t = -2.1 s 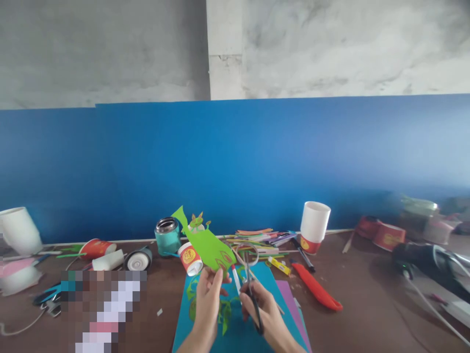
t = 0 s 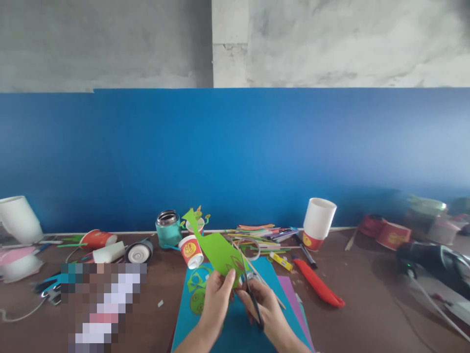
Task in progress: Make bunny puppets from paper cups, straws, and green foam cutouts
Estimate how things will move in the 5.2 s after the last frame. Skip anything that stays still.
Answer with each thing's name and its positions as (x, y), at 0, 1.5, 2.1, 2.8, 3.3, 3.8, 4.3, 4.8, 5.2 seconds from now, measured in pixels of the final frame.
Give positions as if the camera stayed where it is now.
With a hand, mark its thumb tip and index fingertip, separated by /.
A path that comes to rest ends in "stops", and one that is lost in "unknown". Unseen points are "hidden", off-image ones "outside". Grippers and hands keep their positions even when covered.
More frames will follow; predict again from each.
large green sheet with long narrow tail: (218, 251) (221, 247) (224, 249) (225, 249) (226, 247) (229, 247) (233, 250) (243, 247) (245, 246)
left hand: (236, 269)/(235, 276) (237, 268)/(234, 276) (236, 266)/(236, 278) (237, 269)/(235, 279) (236, 270)/(235, 280) (239, 271)/(235, 284) (238, 275)/(236, 286) (236, 270)/(233, 275) (236, 266)/(234, 271)
right hand: (237, 291)/(241, 298) (239, 292)/(243, 299) (239, 296)/(240, 291) (239, 294)/(244, 284) (238, 296)/(243, 286) (238, 297)/(243, 288) (239, 300)/(242, 290) (240, 295)/(244, 287) (241, 293)/(243, 285)

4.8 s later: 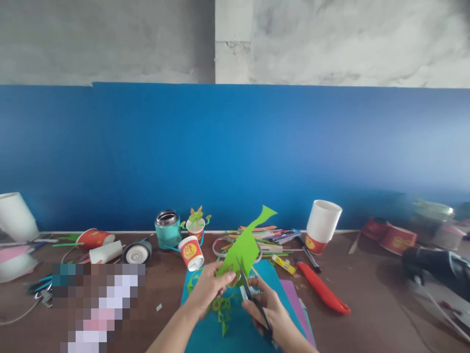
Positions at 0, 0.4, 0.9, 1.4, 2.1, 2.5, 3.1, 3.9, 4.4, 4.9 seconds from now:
black-handled scissors: (250, 296) (249, 291) (250, 290) (251, 291) (252, 292) (253, 294) (256, 281) (272, 280) (249, 292) (250, 293)
large green sheet with long narrow tail: (244, 248) (247, 247) (249, 250) (249, 250) (256, 258) (260, 271) (261, 276) stops
small green piece with drawn ears: hidden hidden hidden hidden hidden hidden (227, 257) (251, 276) (237, 257) (240, 261)
left hand: (237, 272)/(234, 277) (237, 268)/(235, 273) (244, 274)/(240, 286) (243, 274)/(239, 287) (237, 268)/(232, 286) (236, 276)/(229, 291) (229, 264)/(228, 270) (253, 290)/(249, 298) (236, 268)/(232, 278) (240, 273)/(236, 282)
right hand: (241, 298)/(244, 290) (242, 296)/(244, 288) (243, 296)/(244, 285) (243, 295)/(245, 286) (242, 297)/(245, 286) (242, 303)/(243, 297) (255, 282)/(250, 305) (254, 281)/(259, 273) (240, 298)/(238, 299) (240, 298)/(238, 301)

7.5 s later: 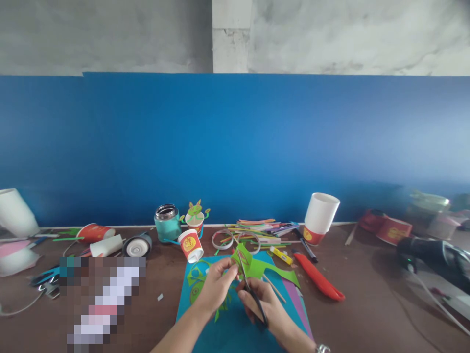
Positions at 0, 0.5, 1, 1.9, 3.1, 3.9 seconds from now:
small green piece with drawn ears: (241, 258) (242, 259) (243, 261) (243, 265) (241, 269) (235, 278)
left hand: (238, 264)/(237, 278) (240, 266)/(238, 279) (238, 267)/(237, 280) (237, 272)/(235, 280) (235, 269)/(236, 279) (234, 264)/(231, 264)

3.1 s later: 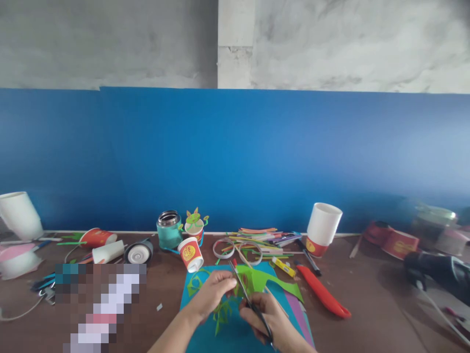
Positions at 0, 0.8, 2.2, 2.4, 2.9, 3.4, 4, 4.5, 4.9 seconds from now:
black-handled scissors: (250, 301) (250, 297) (251, 295) (251, 295) (258, 286) (265, 281) (250, 294) stops
small green piece with drawn ears: (242, 280) (236, 289) (236, 289) (238, 288) (245, 278) (241, 271) stops
left hand: (236, 280)/(237, 291) (235, 275)/(232, 275) (238, 302)/(240, 276) (236, 301)/(241, 282) (241, 282)/(236, 280) (238, 277)/(236, 273) (242, 279)/(240, 283) stops
right hand: (238, 309)/(241, 315) (240, 302)/(242, 308) (240, 303)/(242, 308) (240, 304)/(242, 307) (247, 289)/(253, 297) (253, 283)/(254, 290) (239, 299)/(241, 305) (241, 297)/(245, 307) (240, 296)/(245, 309)

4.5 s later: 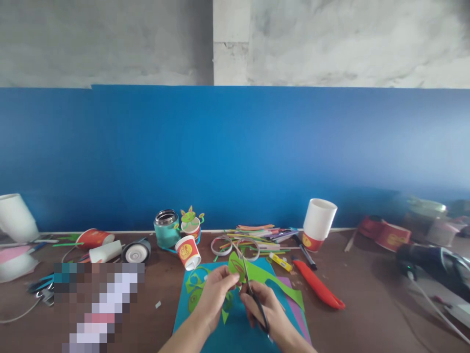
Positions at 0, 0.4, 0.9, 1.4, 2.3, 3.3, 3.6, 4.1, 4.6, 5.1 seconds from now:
black-handled scissors: (248, 289) (248, 289) (248, 290) (248, 291) (248, 294) (248, 293) (248, 294) (248, 294) (248, 296) (247, 299)
small green piece with drawn ears: (236, 266) (236, 266) (234, 266) (234, 266) (233, 269) (234, 270) (234, 272) (234, 277) (233, 284) (229, 287)
left hand: (241, 274)/(238, 279) (240, 274)/(238, 277) (241, 271)/(243, 275) (242, 272)/(247, 273) (242, 278)/(248, 277) (241, 273)/(247, 275) (240, 273)/(248, 273) (242, 277)/(248, 280) (242, 281)/(242, 291) (237, 284)/(237, 291)
right hand: (239, 292)/(243, 302) (238, 292)/(244, 304) (237, 296)/(241, 304) (236, 295)/(242, 306) (235, 299)/(243, 308) (236, 297)/(241, 308) (234, 300)/(243, 311) (234, 302)/(242, 311) (234, 304)/(241, 313) (234, 308)/(243, 315)

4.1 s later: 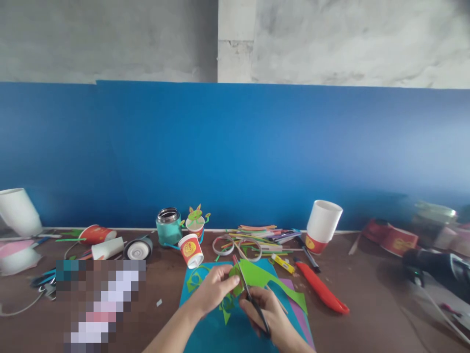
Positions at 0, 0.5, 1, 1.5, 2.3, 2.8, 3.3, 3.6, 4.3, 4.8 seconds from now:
black-handled scissors: (249, 295) (249, 297) (248, 301) (256, 285) (250, 290) (252, 290) (252, 290) (253, 289) (262, 283) (260, 284)
small green piece with drawn ears: (236, 277) (234, 285) (231, 288) (233, 281) (237, 268) (241, 274) (243, 273) (243, 273) (247, 272) (246, 269)
left hand: (244, 278)/(249, 281) (244, 282)/(243, 292) (239, 284)/(238, 292) (236, 286)/(236, 281) (241, 270)/(243, 277) (247, 281)/(246, 295) (248, 280)/(245, 300) (248, 279)/(246, 302) (244, 280)/(248, 281) (246, 275)/(243, 282)
right hand: (235, 302)/(243, 312) (235, 304)/(242, 314) (235, 308)/(243, 316) (244, 286)/(246, 295) (240, 292)/(240, 299) (241, 293)/(241, 301) (241, 293)/(241, 298) (240, 294)/(243, 300) (253, 280)/(256, 295) (249, 283)/(250, 296)

